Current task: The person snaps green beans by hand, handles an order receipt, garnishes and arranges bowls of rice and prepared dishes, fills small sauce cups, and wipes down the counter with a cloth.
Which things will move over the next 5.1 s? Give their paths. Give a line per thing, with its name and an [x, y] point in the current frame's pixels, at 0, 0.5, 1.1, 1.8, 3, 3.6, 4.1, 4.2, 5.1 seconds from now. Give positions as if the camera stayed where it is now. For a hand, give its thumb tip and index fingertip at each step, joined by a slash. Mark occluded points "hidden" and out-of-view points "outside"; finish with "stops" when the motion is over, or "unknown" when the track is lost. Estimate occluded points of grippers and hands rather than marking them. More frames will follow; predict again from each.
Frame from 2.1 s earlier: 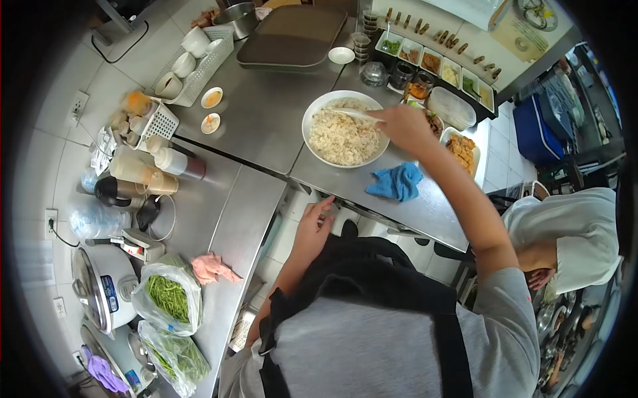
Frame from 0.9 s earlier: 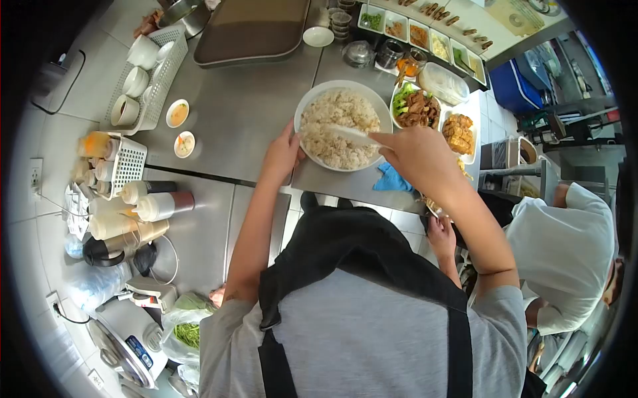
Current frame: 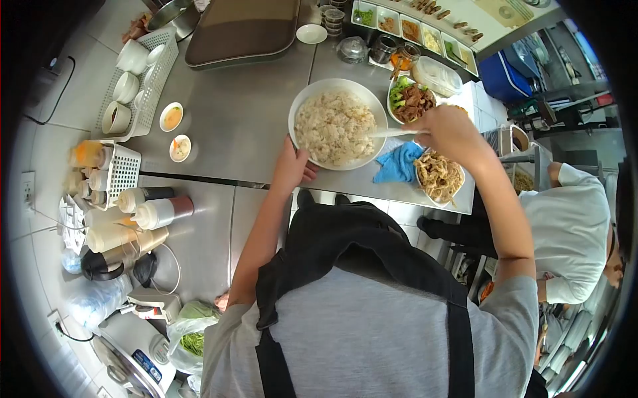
large white bowl of rice: [337, 124] [335, 129] [335, 129] [335, 129] [335, 129] [335, 129] [335, 129] [335, 129] [295, 154]
white rice paddle: [391, 132] [345, 93] [355, 102] [348, 111] [387, 136] outside hidden hidden hidden
blue cloth: [399, 163] [399, 163] [399, 163] [399, 163] [399, 163] [399, 163] [393, 160] [395, 161] [361, 71]
left hand: [304, 149]/[298, 135] [299, 163]/[284, 152] [269, 134]/[258, 124] [255, 166]/[248, 155] [314, 252]/[300, 243] outside/[200, 397] outside [160, 397]/[152, 396] [260, 183]/[255, 174]
right hand: [421, 137]/[414, 135] [367, 108]/[364, 103] [379, 116]/[370, 107] [379, 109]/[365, 108] [417, 148]/[402, 131] [291, 299]/[274, 273] [390, 170]/[393, 167] [393, 165]/[394, 161] [355, 88]/[353, 70]

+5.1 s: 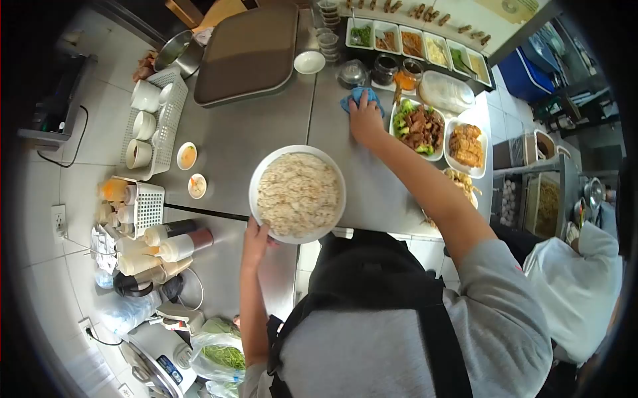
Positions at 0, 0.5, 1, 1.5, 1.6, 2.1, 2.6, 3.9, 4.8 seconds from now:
large white bowl of rice: [297, 194] [280, 199] [324, 200] [315, 176] [319, 171] [324, 167] stops
blue cloth: [361, 99] [416, 291] [394, 236] [367, 180] [353, 208] [381, 198] [383, 192] stops
left hand: [266, 222]/[263, 212] [249, 222]/[250, 217] [301, 159]/[293, 155] [276, 190]/[279, 190] [298, 202]/[306, 203] [265, 213]/[275, 215] [260, 209]/[262, 212] stops
right hand: [357, 117]/[354, 99] [416, 283]/[422, 275] [304, 146]/[300, 143] [370, 181]/[369, 169] [361, 205]/[364, 195] [389, 186]/[389, 176] [338, 112]/[337, 105] [432, 42]/[425, 36] [432, 51]/[428, 47]

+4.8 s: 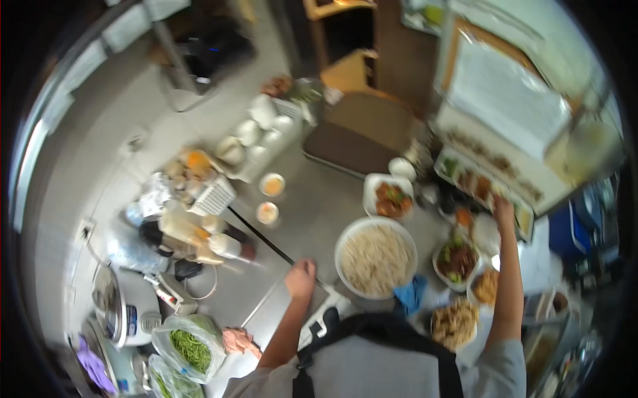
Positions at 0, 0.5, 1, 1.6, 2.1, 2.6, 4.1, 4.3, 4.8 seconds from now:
blue cloth: [410, 295] [410, 295] [410, 295] [410, 295] [410, 295] [410, 295] [407, 302] [407, 302] [402, 309]
small metal spoon: [488, 197] [430, 215] [405, 231] [387, 261] [410, 244] hidden hidden hidden hidden
left hand: [310, 263]/[307, 265] [313, 262]/[309, 266] [313, 262]/[310, 267] [326, 280]/[325, 281] [399, 323]/[405, 317] [422, 318]/[429, 313] [319, 353]/[338, 352] [331, 359]/[347, 358] [346, 284]/[347, 276]
right hand: [494, 199]/[493, 194] [448, 236]/[442, 224] [423, 251]/[416, 240] [410, 278]/[402, 266] [423, 266]/[420, 255] [491, 200]/[491, 198] [414, 295]/[422, 292] [420, 291]/[424, 291] [401, 296]/[407, 295]

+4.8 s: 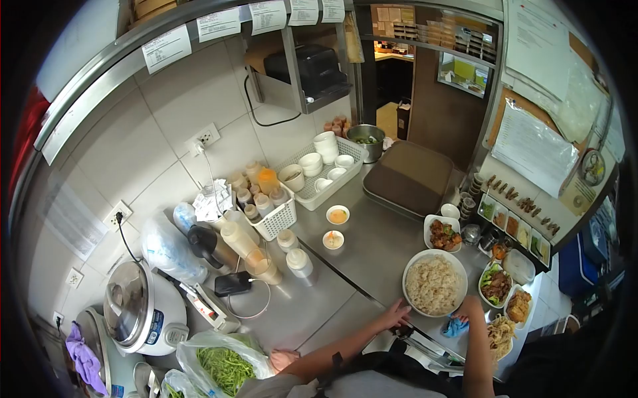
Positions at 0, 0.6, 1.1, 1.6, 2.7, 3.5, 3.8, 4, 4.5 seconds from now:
blue cloth: [456, 326] [461, 317] stops
small white sauce cup: hidden hidden hidden hidden [341, 161] [364, 235] [350, 243] [341, 243] [339, 243]
left hand: [408, 306]/[403, 303] [412, 301]/[409, 300] [414, 301]/[413, 299] [371, 258]/[350, 240] [342, 168]/[343, 164] [367, 241]/[368, 236] [356, 253]/[356, 248] [348, 254]/[346, 248] [320, 343]/[318, 337]
right hand: [453, 317]/[458, 315] [453, 310]/[458, 306] [456, 312]/[458, 307] [477, 296]/[477, 289] [495, 213]/[495, 213] [485, 211]/[486, 212] [488, 199]/[486, 200] [446, 196]/[442, 195] [341, 240]/[343, 239]

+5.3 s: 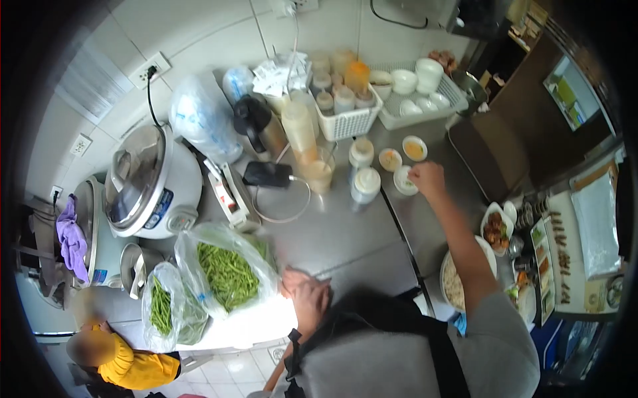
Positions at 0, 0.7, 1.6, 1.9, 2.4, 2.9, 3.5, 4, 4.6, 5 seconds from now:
squeeze bottle of dark sauce: [319, 64] [320, 67] [461, 151] [439, 187] [455, 183] [457, 174] [460, 177] [459, 185] [438, 79] [333, 18]
right hand: [406, 176]/[415, 175] [312, 79]/[311, 68] [450, 138]/[448, 118] [443, 205]/[440, 177] [446, 194]/[439, 176] [447, 183]/[439, 170] [443, 174]/[442, 173] [447, 185]/[439, 169] [430, 90]/[426, 53] [320, 24]/[341, 3]

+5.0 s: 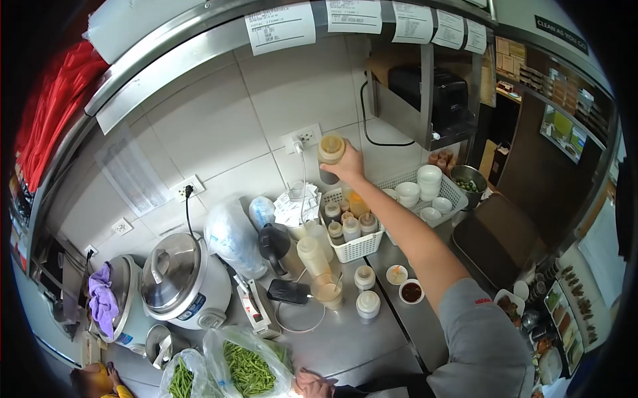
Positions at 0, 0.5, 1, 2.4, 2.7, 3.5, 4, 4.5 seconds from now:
small white sauce cup: hidden [427, 215] [425, 212] [434, 282] stops
squeeze bottle of dark sauce: [331, 159] [326, 192] stops
squeeze bottle of light brown sauce: [350, 188] [350, 188] [350, 188] [345, 185] [362, 156] [473, 271] [479, 273] [478, 286]
right hand: [321, 166]/[336, 142] [324, 205]/[334, 193] [412, 195]/[416, 198] [344, 194]/[350, 177] [376, 156]/[384, 122] [462, 269]/[462, 267] [470, 270]/[470, 269] [473, 289]/[473, 277]

